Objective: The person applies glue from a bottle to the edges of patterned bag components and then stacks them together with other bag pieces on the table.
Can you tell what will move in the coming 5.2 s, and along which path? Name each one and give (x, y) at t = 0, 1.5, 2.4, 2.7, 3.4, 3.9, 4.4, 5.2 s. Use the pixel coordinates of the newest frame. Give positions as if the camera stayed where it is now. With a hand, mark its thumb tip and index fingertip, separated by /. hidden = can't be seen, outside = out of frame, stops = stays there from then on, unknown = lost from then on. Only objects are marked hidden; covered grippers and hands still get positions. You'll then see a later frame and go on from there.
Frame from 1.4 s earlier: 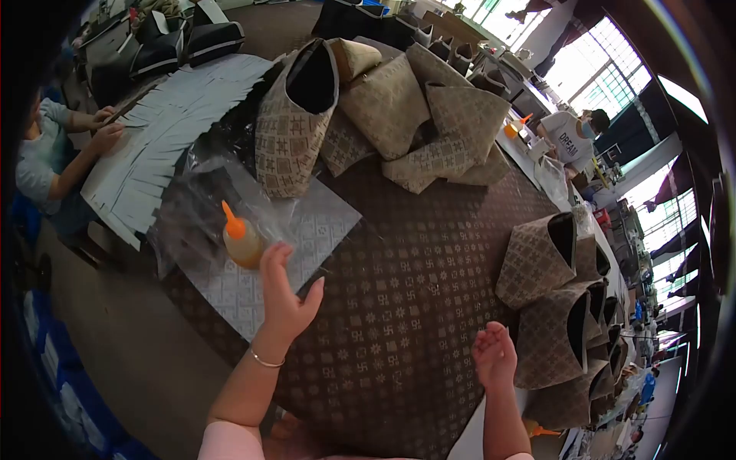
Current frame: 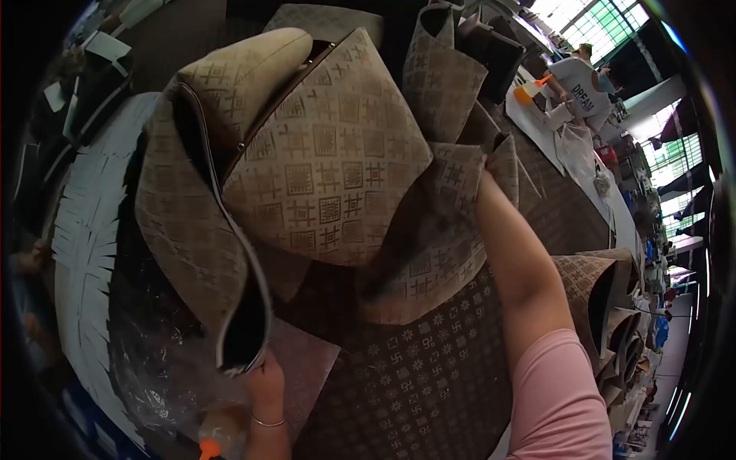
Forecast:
patterned bag shell with tan base: (440, 76) (440, 76) (470, 155) (477, 158) (685, 275) (610, 448) (528, 374) (518, 398)
patterned bag shell with tan base: hidden (320, 98) (320, 98) (324, 94) (321, 29) (302, 204) (302, 204) hidden
patterned bag shell with tan base: (325, 22) (325, 22) (325, 22) (325, 22) (325, 22) (325, 22) (325, 22) (402, 88)
open patterned bag shell: (443, 219) (509, 274) stops
black-lined patterned bag shell: (201, 230) (311, 408) (311, 408) (311, 408) (311, 408) hidden hidden hidden
left hand: (259, 345)/(247, 328) (327, 84)/(331, 15) (358, 94)/(352, 58) (364, 94)/(349, 74) outside unknown
right hand: (429, 171)/(436, 156) (511, 232)/(543, 194) (480, 219)/(497, 190) (484, 214)/(492, 191) (647, 289)/(648, 274) (548, 445)/(548, 429) (465, 391)/(460, 377) (454, 392)/(454, 376)

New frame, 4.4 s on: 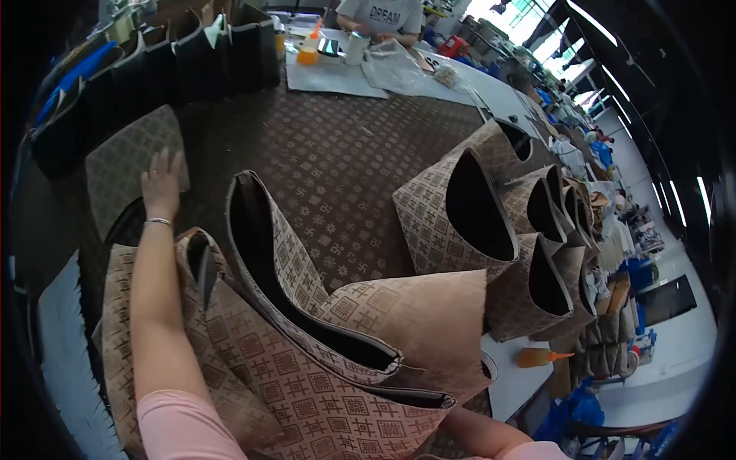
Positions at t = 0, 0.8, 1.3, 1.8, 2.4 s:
patterned bag shell with tan base: (414, 328) (416, 345) (491, 374) (517, 358) (517, 358)
patterned bag shell with tan base: (133, 167) (173, 176) (362, 444) (453, 444) (421, 443)
left hand: (166, 183)/(176, 152) (82, 217)/(88, 190) (413, 434)/(430, 417) (463, 425)/(470, 416) (429, 451)/(433, 444)
right hand: (389, 361)/(378, 350) (384, 364)/(376, 351) (428, 383)/(424, 361) (481, 427)/(476, 414) (544, 360)/(532, 355)

